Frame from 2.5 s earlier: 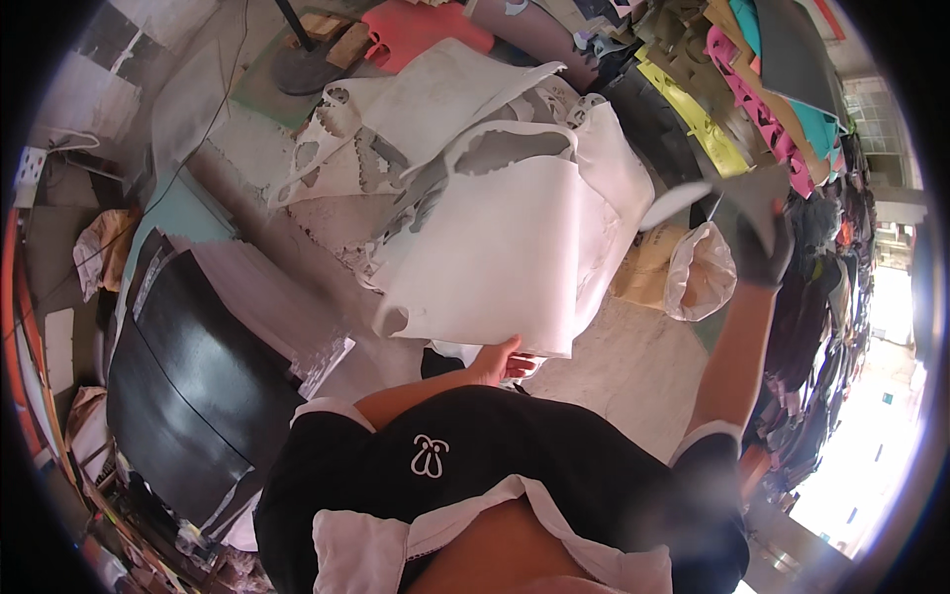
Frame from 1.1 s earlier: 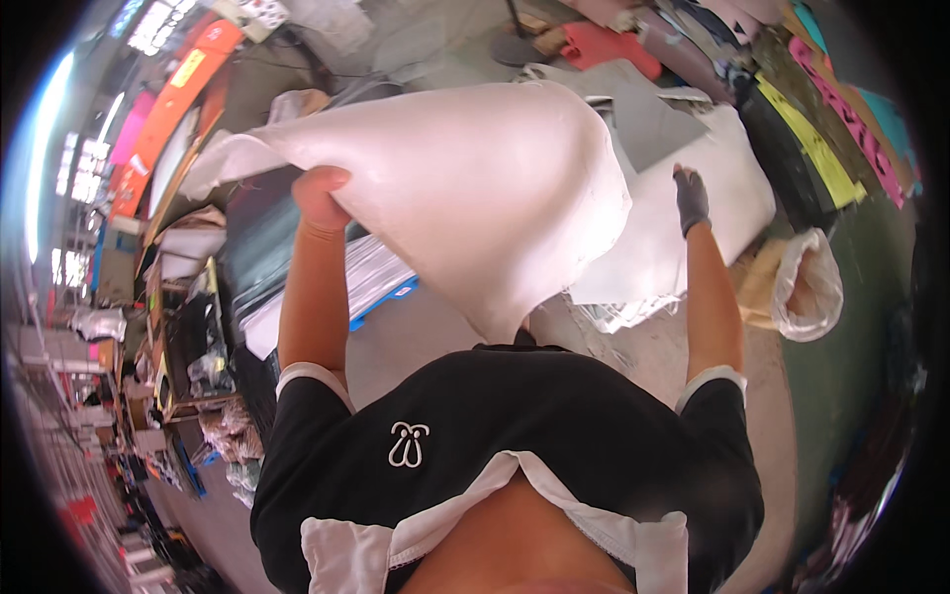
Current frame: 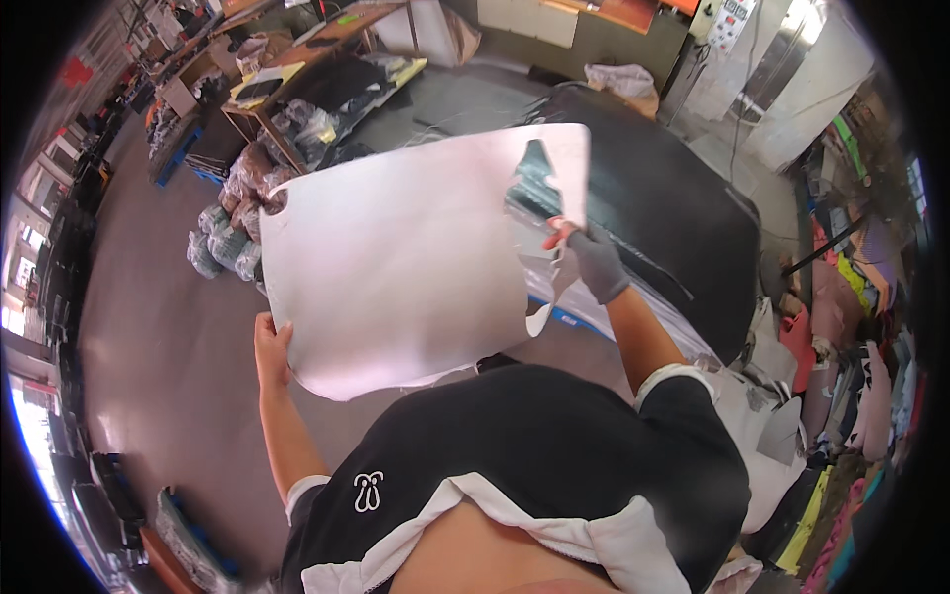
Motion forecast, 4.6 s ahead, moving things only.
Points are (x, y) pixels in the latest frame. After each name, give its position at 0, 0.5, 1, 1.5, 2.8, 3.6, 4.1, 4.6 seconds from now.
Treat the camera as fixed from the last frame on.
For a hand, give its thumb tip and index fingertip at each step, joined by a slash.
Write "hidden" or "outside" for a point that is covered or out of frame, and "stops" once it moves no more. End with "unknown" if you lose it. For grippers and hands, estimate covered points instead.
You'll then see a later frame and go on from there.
white sheet with sole-shaped cutout: (404, 267) (287, 191) (350, 59) (443, 22) (496, 10) (507, 1) (507, 1) outside
left hand: (286, 323)/(281, 317) (215, 283)/(208, 280) (270, 95)/(267, 92) (379, 14)/(377, 13) outside outside (442, 0)/(437, 3) outside
right hand: (564, 226)/(550, 228) (371, 119)/(368, 129) (436, 30)/(435, 32) (531, 16)/(532, 15) (550, 14)/(552, 18) (564, 7)/(569, 11) (565, 17)/(568, 24) outside

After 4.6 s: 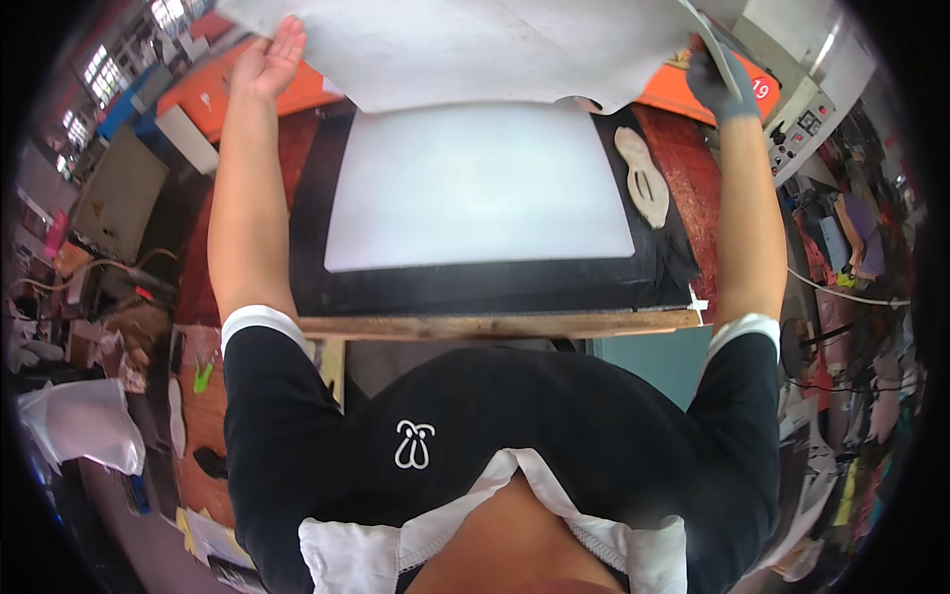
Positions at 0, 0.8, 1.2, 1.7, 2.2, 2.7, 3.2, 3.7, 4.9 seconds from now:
white sheet with sole-shaped cutout: (482, 45) (465, 91) (486, 232) (483, 216) (488, 222) stops
sole-shaped cutting die: (641, 177) (641, 177) (641, 177) (641, 177) (641, 177) (637, 173) (664, 162) (651, 157) (646, 200)
left hand: (259, 42)/(281, 31) (272, 178)/(288, 173) (352, 285)/(358, 289) (364, 233)/(348, 215) (448, 223)/(436, 199) (442, 231)/(431, 205) stops
right hand: (698, 42)/(687, 35) (701, 183)/(675, 163) (640, 293)/(639, 292) (622, 268)/(623, 273) (642, 253)/(656, 247) (624, 192)/(650, 175) (678, 159)/(649, 155) (692, 171)/(636, 146) (646, 199)/(652, 206)

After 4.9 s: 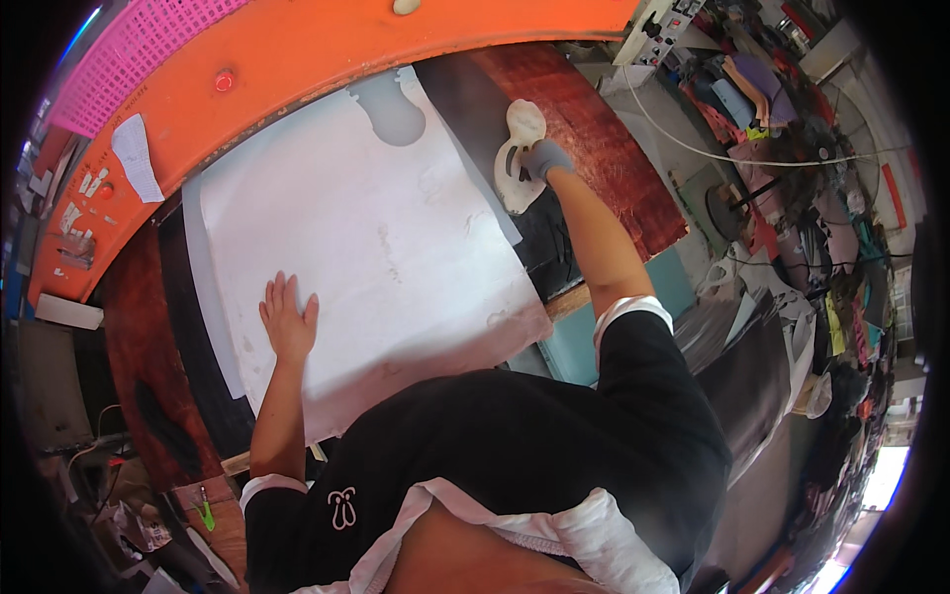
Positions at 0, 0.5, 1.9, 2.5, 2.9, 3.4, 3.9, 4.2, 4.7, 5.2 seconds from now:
sole-shaped cutting die: (520, 156) (518, 154) (510, 151) (512, 149) (518, 146) (520, 115) (323, 164) (317, 184) (313, 169) (313, 169)
red wooden sliding press table with black mat: (378, 252) (378, 252) (378, 252) (378, 252) (378, 252) (378, 252) (378, 252) (378, 252) (378, 252) (384, 230)
right hand: (518, 156)/(529, 158) (493, 151)/(529, 138) (524, 142)/(535, 135) (555, 147)/(574, 138) (494, 141)/(518, 146) (510, 89)/(508, 98) (299, 156)/(323, 138) (314, 182)/(331, 160) (515, 268)/(526, 247) (558, 285)/(564, 279)

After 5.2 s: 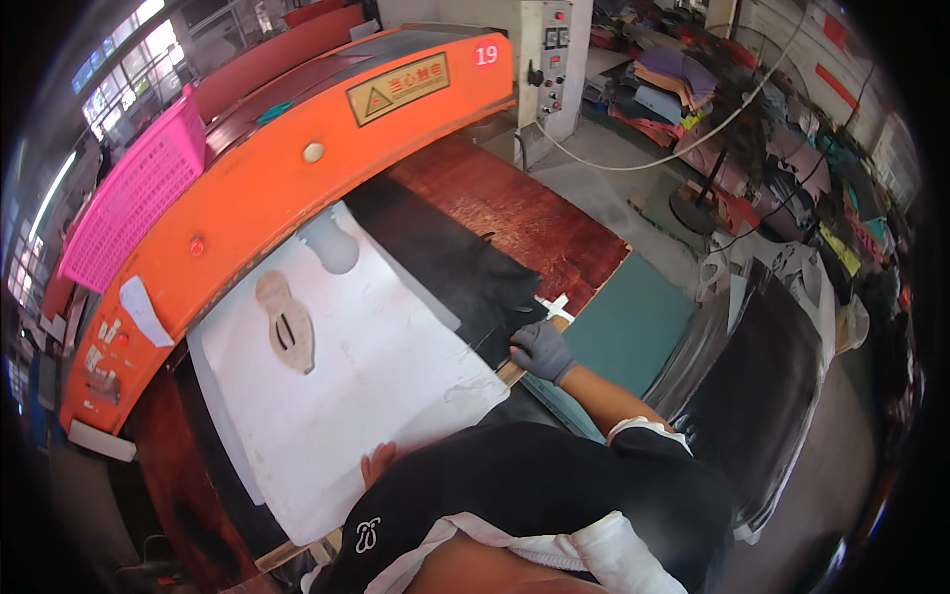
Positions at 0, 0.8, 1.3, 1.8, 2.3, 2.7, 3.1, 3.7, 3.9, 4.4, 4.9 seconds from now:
red wooden sliding press table with black mat: (371, 349) (352, 332) (336, 284) (333, 268) (346, 252) (346, 252) (346, 252) (346, 252) (347, 259) (296, 322) (299, 349)
left hand: (405, 475)/(401, 463) (354, 415)/(340, 403) (411, 296)/(397, 276) (384, 290)/(370, 277) (379, 302)/(363, 288) (385, 303)/(362, 293) (384, 305)/(362, 293) (394, 288)/(373, 273) (401, 276)/(383, 265) (429, 279)/(410, 264) (322, 416)/(294, 406)
right hand: (515, 352)/(518, 344) (456, 307)/(466, 305) (409, 269)/(415, 264) (554, 90)/(560, 89) (562, 97)/(564, 100) (562, 92)/(565, 96) (563, 92)/(566, 91) (558, 127)/(558, 130) (517, 153)/(515, 155) (425, 245)/(421, 238) (443, 282)/(451, 282)

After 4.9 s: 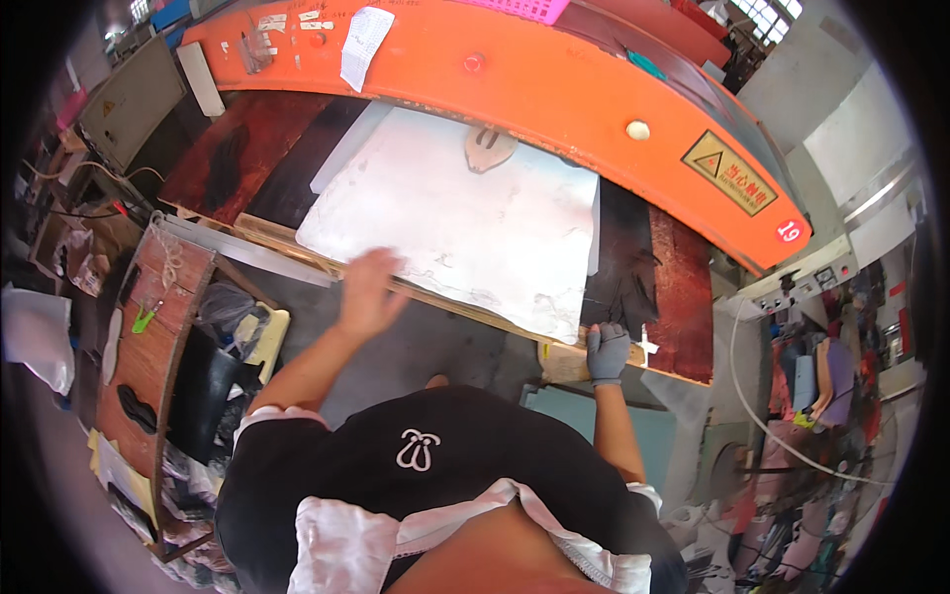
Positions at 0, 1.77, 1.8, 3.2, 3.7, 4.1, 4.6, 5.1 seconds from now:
sole-shaped cutting die: (488, 146) (488, 146) (488, 146) (488, 146) (488, 146) (472, 201) (472, 214) (471, 217)
red wooden sliding press table with black mat: (445, 223) (472, 186) (473, 185) (453, 207) (429, 244) (405, 276) stops
left hand: (403, 293)/(394, 261) (376, 147)/(362, 136) (377, 147)/(362, 136) (344, 196)/(331, 185) (296, 284)/(287, 269) (273, 342)/(266, 325) (402, 300)/(403, 269) (406, 305)/(405, 275)
right hand: (594, 328)/(597, 333) (643, 133)/(635, 142) (642, 136)/(634, 144) (608, 280)/(606, 290) (513, 230)/(537, 213) (438, 208)/(482, 198) (439, 209)/(487, 206) (443, 214)/(486, 211)

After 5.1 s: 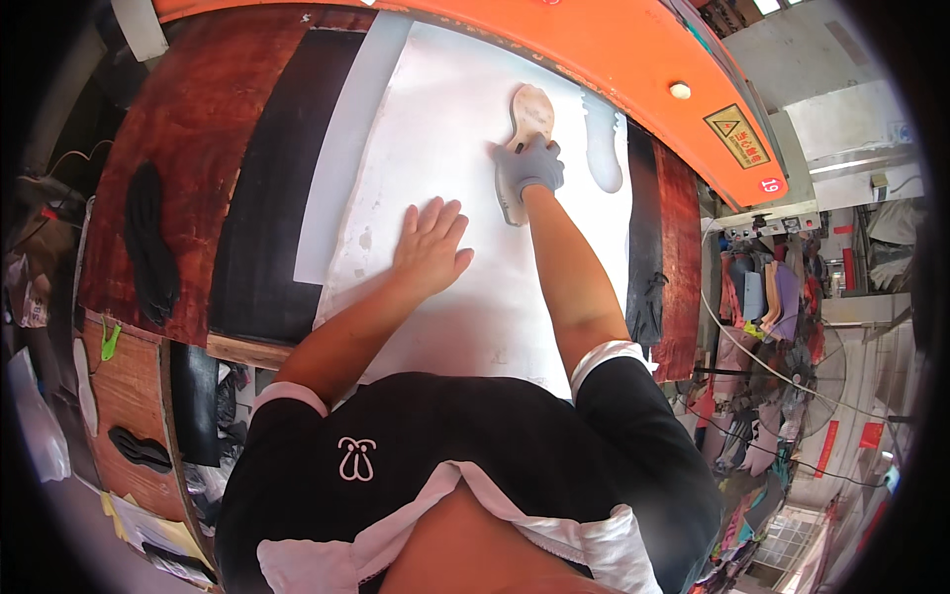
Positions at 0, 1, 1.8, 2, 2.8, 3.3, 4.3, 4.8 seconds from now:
red wooden sliding press table with black mat: (423, 215) (443, 220) (487, 124) (485, 112) (495, 102) stops
left hand: (467, 253)/(461, 220) (318, 322)/(307, 292) (363, 96)/(353, 86) (372, 72)/(360, 65) (379, 47)/(363, 41) stops
right hand: (493, 150)/(532, 146) (598, 345)/(607, 345) (630, 175)/(632, 178) (667, 115)/(657, 119) (665, 117)/(656, 122) (666, 89)/(657, 91) (677, 104)/(666, 108) (656, 93)/(648, 96)

